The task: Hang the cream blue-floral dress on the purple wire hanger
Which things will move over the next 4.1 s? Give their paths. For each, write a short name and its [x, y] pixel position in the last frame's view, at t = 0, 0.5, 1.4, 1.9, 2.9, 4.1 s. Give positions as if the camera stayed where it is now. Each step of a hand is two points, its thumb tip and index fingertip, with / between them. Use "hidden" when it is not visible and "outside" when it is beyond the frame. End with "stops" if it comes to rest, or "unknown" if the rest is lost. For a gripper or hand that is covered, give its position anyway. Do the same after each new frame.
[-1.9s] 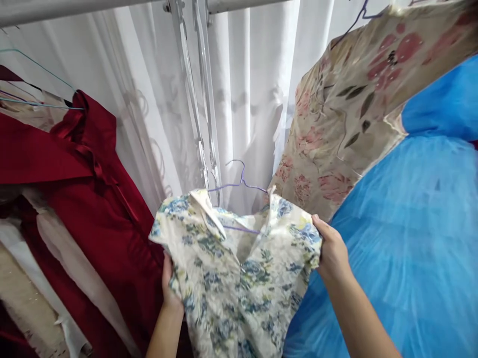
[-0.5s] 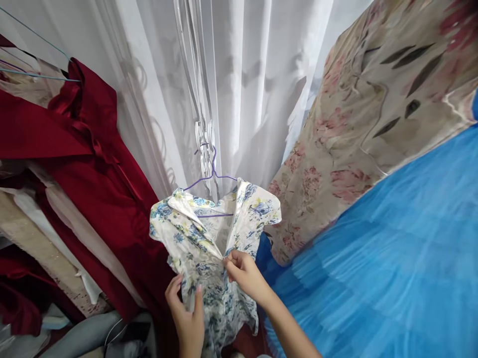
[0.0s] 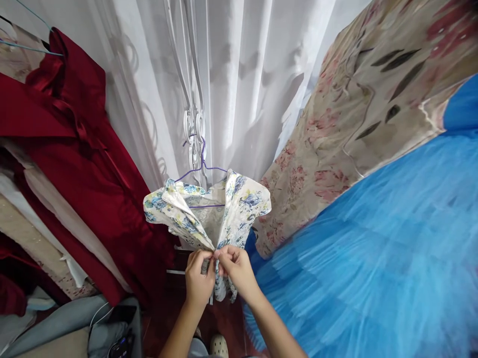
cream blue-floral dress: [209, 237] [201, 231] [191, 211] [199, 247] [212, 249] [191, 220]
left hand: [213, 258]/[214, 261] [208, 266]/[208, 272] [149, 167]/[152, 166] [165, 208]/[166, 211] [176, 237]/[178, 241] [157, 178]/[154, 181]
right hand: [215, 250]/[219, 262] [204, 188]/[205, 199] [199, 204]/[205, 213] [216, 237]/[221, 243] [232, 184]/[231, 187] [234, 205]/[231, 204]

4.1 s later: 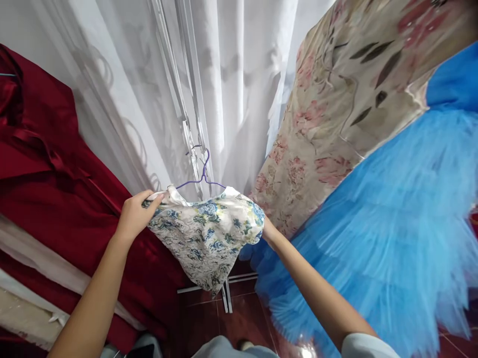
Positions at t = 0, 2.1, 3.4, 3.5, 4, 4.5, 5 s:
cream blue-floral dress: [209, 237] [200, 250] [209, 251] [208, 249] [201, 231] [201, 244] [224, 300]
left hand: [162, 199]/[158, 203] [190, 281]/[189, 269] [211, 284]/[209, 292] [205, 273]/[204, 270] [188, 201]/[190, 201] [135, 223]/[138, 233] [228, 261]/[227, 248]
right hand: [250, 210]/[244, 208] [202, 278]/[211, 289] [206, 197]/[198, 207] [204, 203]/[196, 211] [201, 209]/[199, 221] [213, 230]/[211, 241] [229, 267]/[223, 274]

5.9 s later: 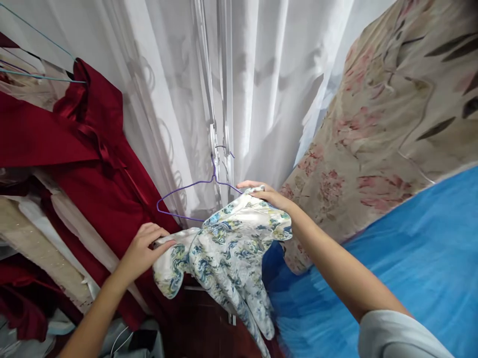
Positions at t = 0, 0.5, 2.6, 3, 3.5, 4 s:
cream blue-floral dress: [230, 254] [213, 248] [217, 267] [212, 249] [230, 249] [246, 256]
purple wire hanger: [209, 192] [209, 192] [223, 193] [227, 193] stops
left hand: [172, 245]/[171, 242] [168, 188]/[171, 177] [178, 260]/[180, 252] [193, 271]/[190, 265] [231, 282]/[232, 278] [244, 284]/[249, 284]
right hand: [247, 197]/[238, 189] [249, 200]/[240, 194] [285, 218]/[279, 213] [218, 255]/[222, 266] [226, 273]/[225, 286] [238, 198]/[232, 204]

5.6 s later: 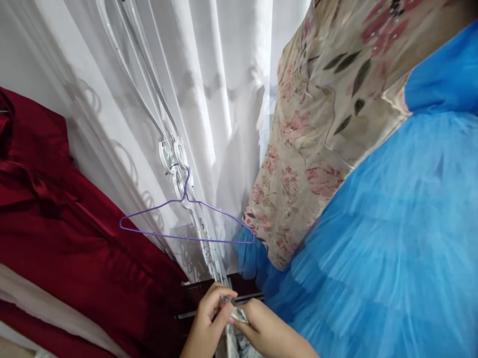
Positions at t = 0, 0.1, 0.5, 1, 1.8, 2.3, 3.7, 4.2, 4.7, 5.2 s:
cream blue-floral dress: [235, 333] [247, 340] [275, 319] [217, 284] [188, 258] [208, 264] [203, 297] [190, 271] [195, 269] [212, 263]
purple wire hanger: [186, 216] [186, 216] [186, 216] [186, 216] [186, 216] [186, 216] hidden [176, 209] stops
left hand: [232, 304]/[238, 299] [239, 319]/[242, 302] [243, 332]/[238, 327] [184, 291]/[186, 292] [132, 206]/[140, 199] [150, 224]/[153, 215] unknown

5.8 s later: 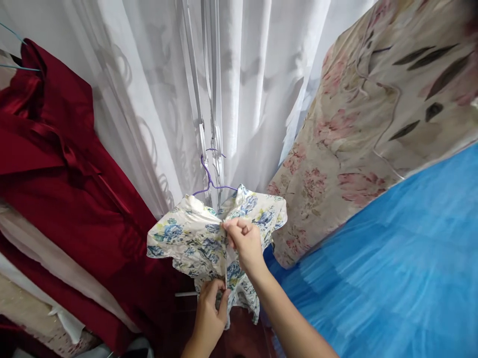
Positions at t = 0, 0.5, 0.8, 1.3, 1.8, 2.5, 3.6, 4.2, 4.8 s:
cream blue-floral dress: [217, 249] [206, 247] [213, 250] [222, 237] [240, 279] [286, 312] [201, 241] [225, 247] [218, 259]
purple wire hanger: [211, 190] [211, 190] [211, 190] [211, 190] [211, 190] [211, 190] [211, 190] [205, 185] [173, 182]
left hand: [225, 292]/[226, 293] [207, 268]/[208, 265] [209, 212]/[212, 209] [143, 199]/[147, 203] unknown
right hand: [227, 224]/[226, 232] [217, 208]/[217, 214] [217, 215]/[222, 226] [223, 245]/[229, 250] [245, 283]/[245, 281] unknown

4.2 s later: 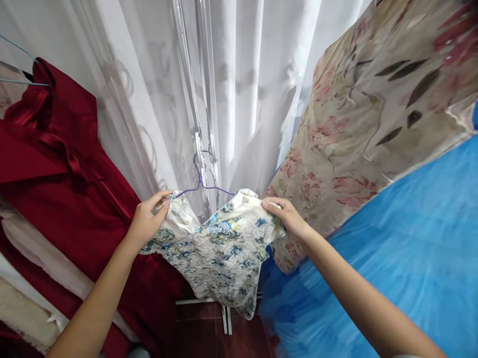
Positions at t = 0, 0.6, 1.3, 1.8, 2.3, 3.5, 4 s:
cream blue-floral dress: [220, 251] [215, 264] [192, 303] [202, 285] [210, 268] [197, 256] [218, 252]
purple wire hanger: [201, 190] [171, 188] [208, 233] [212, 215] [216, 198] stops
left hand: [169, 204]/[173, 197] [159, 195]/[159, 205] [236, 218]/[236, 241] unknown
right hand: [263, 206]/[260, 212] [240, 205]/[219, 177] [278, 286]/[268, 270] unknown

